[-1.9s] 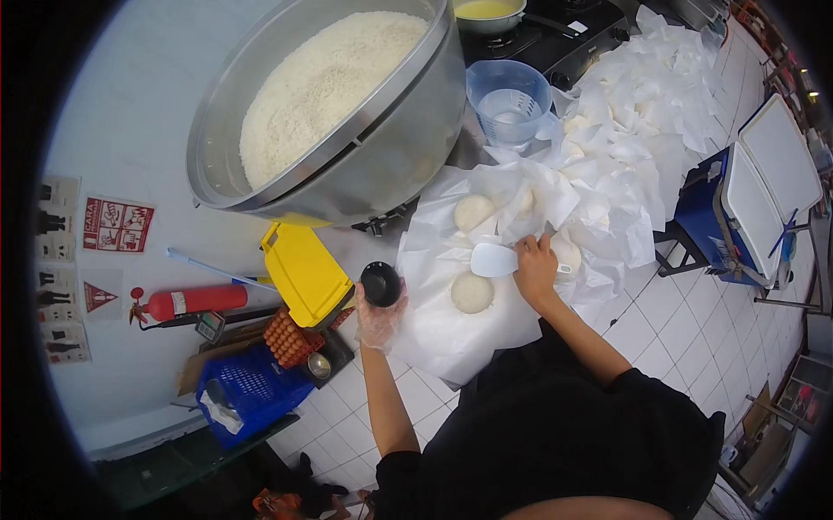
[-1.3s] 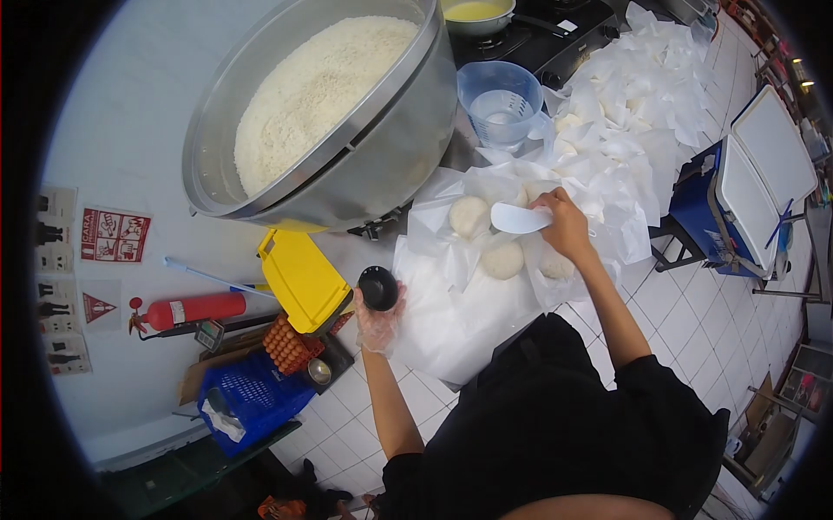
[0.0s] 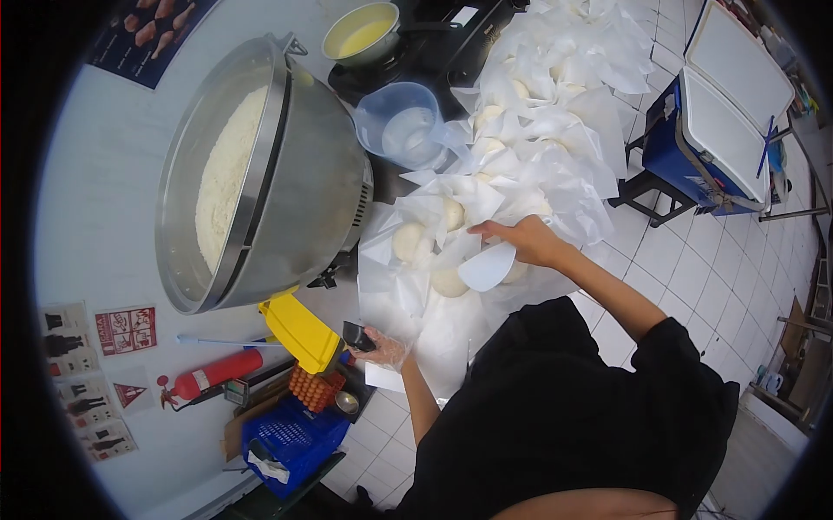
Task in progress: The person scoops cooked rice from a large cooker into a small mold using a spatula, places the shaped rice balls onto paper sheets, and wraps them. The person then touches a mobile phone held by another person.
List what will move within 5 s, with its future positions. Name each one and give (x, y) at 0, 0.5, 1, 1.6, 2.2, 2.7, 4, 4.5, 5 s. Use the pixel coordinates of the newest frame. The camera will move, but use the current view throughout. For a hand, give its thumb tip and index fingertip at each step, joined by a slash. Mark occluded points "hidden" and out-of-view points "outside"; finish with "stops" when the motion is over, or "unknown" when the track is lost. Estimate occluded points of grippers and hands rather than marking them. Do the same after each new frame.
small black rice mold: (358, 338) (358, 338) (358, 334) (322, 378) (379, 369) (359, 340) (360, 352) (378, 358) (394, 362)
white plastic rice spatula: (488, 265) (484, 218) (495, 272) (413, 379) (486, 318) (476, 342) (427, 382) (495, 294) (485, 248)
rice ball on white paper sheet: (449, 279) (449, 279) (449, 279) (449, 279) (449, 279) (449, 279) (449, 279) (449, 293) (469, 276)
rice ball on white paper sheet: (514, 270) (508, 259) (507, 254) (501, 269) (501, 269) (501, 269) (501, 269) (501, 269) hidden
white paper sheet: hidden hidden hidden (353, 397) (353, 397) (353, 397) (340, 358) (359, 343) (372, 336)
left hand: (365, 327)/(350, 341) (365, 327)/(347, 344) (369, 327)/(346, 340) (313, 386)/(322, 370) (389, 387)/(375, 346) (366, 363)/(359, 318) (370, 370)/(351, 332) (383, 375)/(375, 340) (397, 381)/(394, 344)
right hand: (506, 249)/(477, 233) (504, 220)/(493, 189) (513, 277)/(513, 241) (436, 379)/(420, 356) (495, 330)/(512, 313) (452, 347)/(480, 340) (415, 389)/(415, 393) (476, 307)/(504, 306) (487, 268)/(506, 260)

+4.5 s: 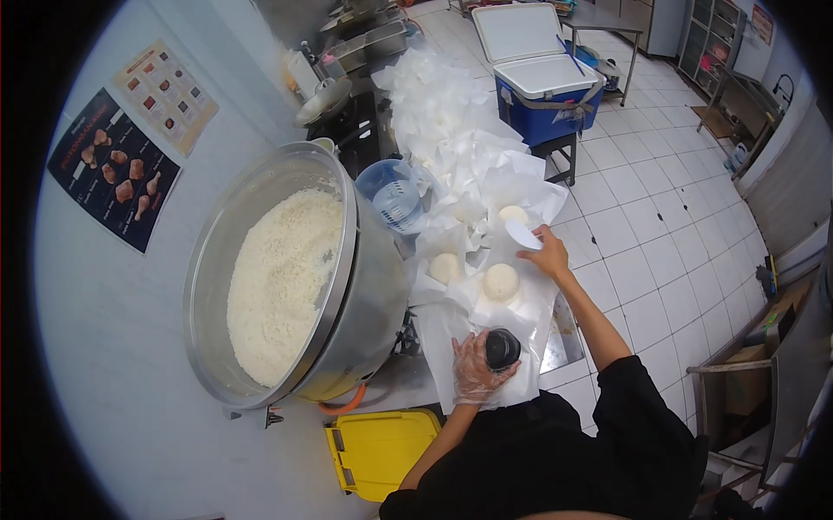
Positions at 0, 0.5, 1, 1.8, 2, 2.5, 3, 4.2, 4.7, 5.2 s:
small black rice mold: (501, 348) (515, 344) (514, 344) (499, 342) (525, 356) (488, 337) (450, 335) (294, 190) (328, 217) (339, 225)
white plastic rice spatula: (525, 235) (493, 201) (558, 273) (535, 348) (561, 360) (599, 331) (558, 352) (525, 335) (519, 337) (517, 340)
rice ball on white paper sheet: (500, 281) (500, 245) stops
white paper sheet: (476, 351) (480, 343) (480, 346) (479, 356) (504, 358) (537, 350) (506, 361) (474, 347) stops
left hand: (518, 364)/(486, 330) (531, 359)/(501, 327) (529, 362)/(498, 326) (518, 357)/(482, 325) (541, 373)/(511, 335) (506, 344)/(473, 328) (468, 339)/(439, 325) (303, 196)/(274, 185) (334, 214)/(317, 222) (348, 233)/(331, 230)
right hand: (523, 256)/(536, 236) (505, 213)/(509, 192) (552, 289)/(568, 284) (520, 365)/(523, 372) (548, 370)/(552, 370) (582, 344)/(579, 339) (547, 362)/(549, 351) (530, 347)/(548, 318) (527, 352)/(534, 325) (525, 351)/(530, 325)

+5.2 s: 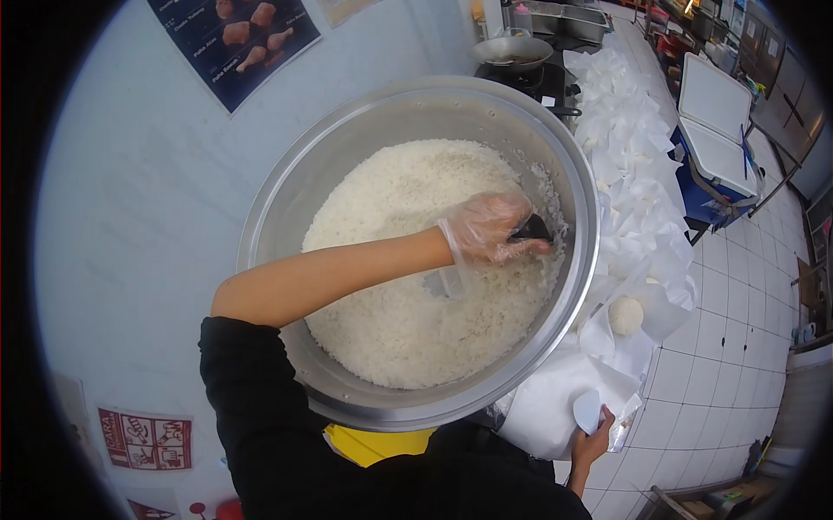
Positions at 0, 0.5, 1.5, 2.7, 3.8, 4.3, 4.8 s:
small black rice mold: (531, 233) (513, 303) (494, 293) (337, 271) (331, 200) (326, 175) (325, 160)
white plastic rice spatula: (587, 412) (588, 411) (587, 414) (378, 305) (316, 219) (340, 194) (322, 178)
molded rice ball: hidden hidden hidden (335, 267) (331, 169) (326, 146) (330, 123)
left hand: (543, 254)/(512, 228) (521, 331)/(496, 297) (498, 313)/(482, 277) (285, 207)/(372, 216) (298, 143)/(358, 143) (288, 116)/(348, 136) (286, 107)/(352, 118)
right hand: (587, 426)/(606, 407) (589, 425)/(606, 408) (586, 427)/(604, 410) (419, 309)/(417, 251) (356, 200)/(320, 143) (371, 190)/(388, 107) (361, 161)/(342, 110)

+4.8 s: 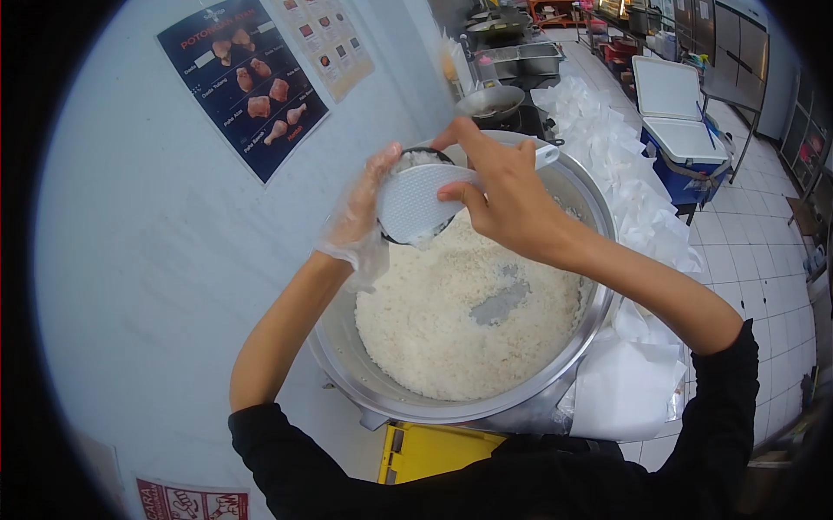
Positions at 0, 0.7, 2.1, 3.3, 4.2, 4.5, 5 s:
small black rice mold: (416, 192) (377, 192) (391, 211) (621, 423) (633, 393) stops
white plastic rice spatula: (427, 200) (477, 178) (444, 157) (709, 389) (701, 359) (661, 381) (664, 388)
molded rice ball: (418, 164) (377, 192) (390, 211) (614, 423) hidden hidden hidden
left hand: (393, 148)/(425, 163) (339, 151)/(385, 159) (362, 173)/(407, 184) (600, 409)/(621, 393) (637, 417)/(628, 372) (628, 396)/(622, 364) (630, 362)/(636, 349)
right hand: (452, 187)/(444, 148) (502, 171)/(482, 150) (464, 150)/(441, 108) (717, 444)/(716, 358) (692, 382)/(708, 355) (668, 387)/(681, 361) (669, 396)/(679, 379)

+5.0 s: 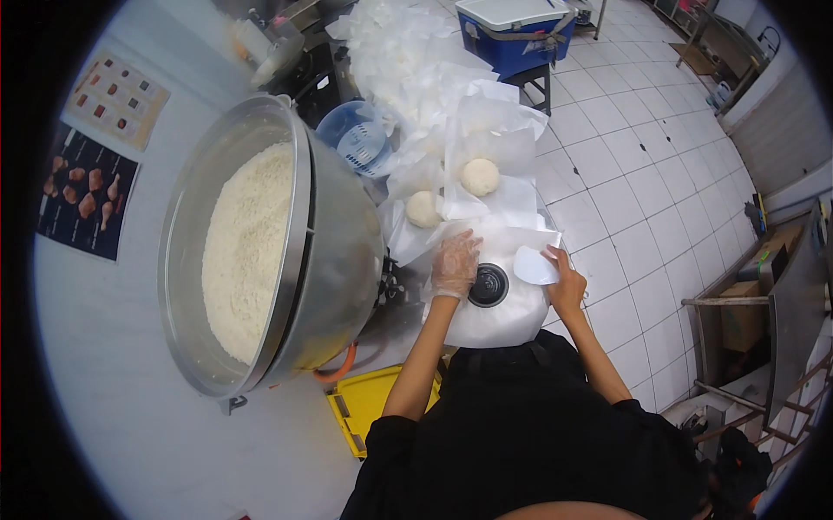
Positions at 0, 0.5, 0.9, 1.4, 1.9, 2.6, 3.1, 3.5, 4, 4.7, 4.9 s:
small black rice mold: (487, 285) (487, 285) (487, 285) (487, 285) (487, 285) (487, 285) (465, 240) (488, 213) stops
white plastic rice spatula: (536, 266) (564, 263) (573, 227) (561, 244) (566, 254) (511, 235) (496, 181) (530, 151) (563, 203) (552, 269) (553, 264)
white paper sheet: (492, 289) (496, 287) (497, 287) (498, 287) (492, 286) (502, 278) (473, 250) (496, 224) (503, 230) stops
white paper sheet: hidden hidden hidden hidden hidden (444, 295) (451, 315) (418, 337) (371, 450) (453, 341) (452, 341)
plastic pack of paper sheets: hidden hidden hidden hidden hidden hidden (473, 290) (473, 290) (473, 290) (499, 301) (497, 303)
left hand: (477, 252)/(478, 237) (501, 248)/(499, 222) (508, 249)/(499, 240) (505, 261)/(488, 254) (461, 246)/(434, 247) (441, 293)/(435, 290) (402, 343)/(392, 344) (368, 375)/(361, 376) (319, 432)/(313, 428) (444, 287)/(437, 291) (450, 288)/(442, 295)
right hand: (549, 272)/(550, 252) (560, 261)/(562, 258) (553, 247)/(565, 236) (551, 258)/(552, 254) (556, 266)/(558, 267) (527, 221)/(523, 220) (514, 180)/(503, 171) (540, 160)/(535, 148) (558, 219)/(573, 204) (545, 288)/(553, 282) (534, 289)/(539, 289)

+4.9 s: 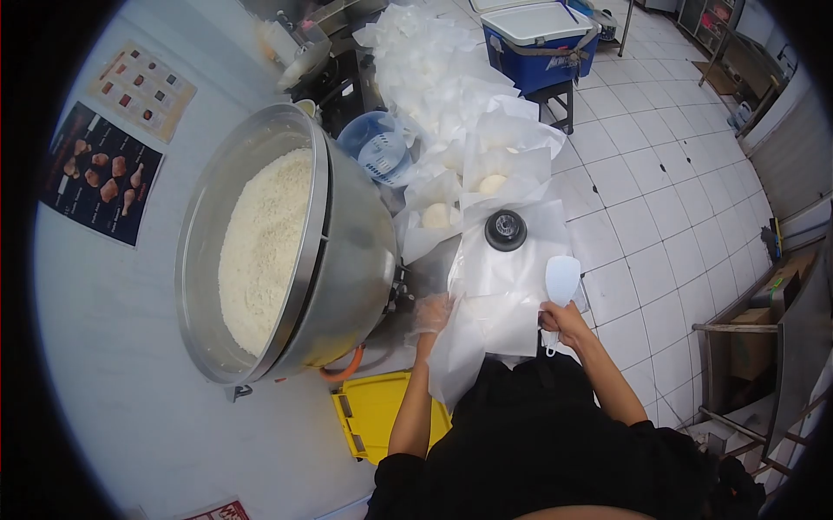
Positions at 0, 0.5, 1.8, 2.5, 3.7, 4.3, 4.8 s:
small black rice mold: (505, 230) (505, 230) (505, 230) (509, 226) (224, 221) (277, 148) (312, 158)
white plastic rice spatula: (561, 283) (578, 244) (482, 298) (510, 217) (226, 113) (491, 46) (582, 96)
white paper sheet: (458, 351) (463, 357) (439, 326) (443, 310) stops
left hand: (459, 300)/(451, 306) (441, 319)/(430, 323) (454, 299)/(455, 281) (356, 433)/(347, 408) (209, 241)/(199, 174) (278, 156)/(264, 149) (322, 171)/(303, 156)
right hand: (541, 306)/(546, 307) (568, 264)/(586, 246) (483, 308)/(483, 284) (506, 239)/(527, 196) (211, 137)/(249, 139) (449, 43)/(468, 37) (560, 88)/(556, 82)

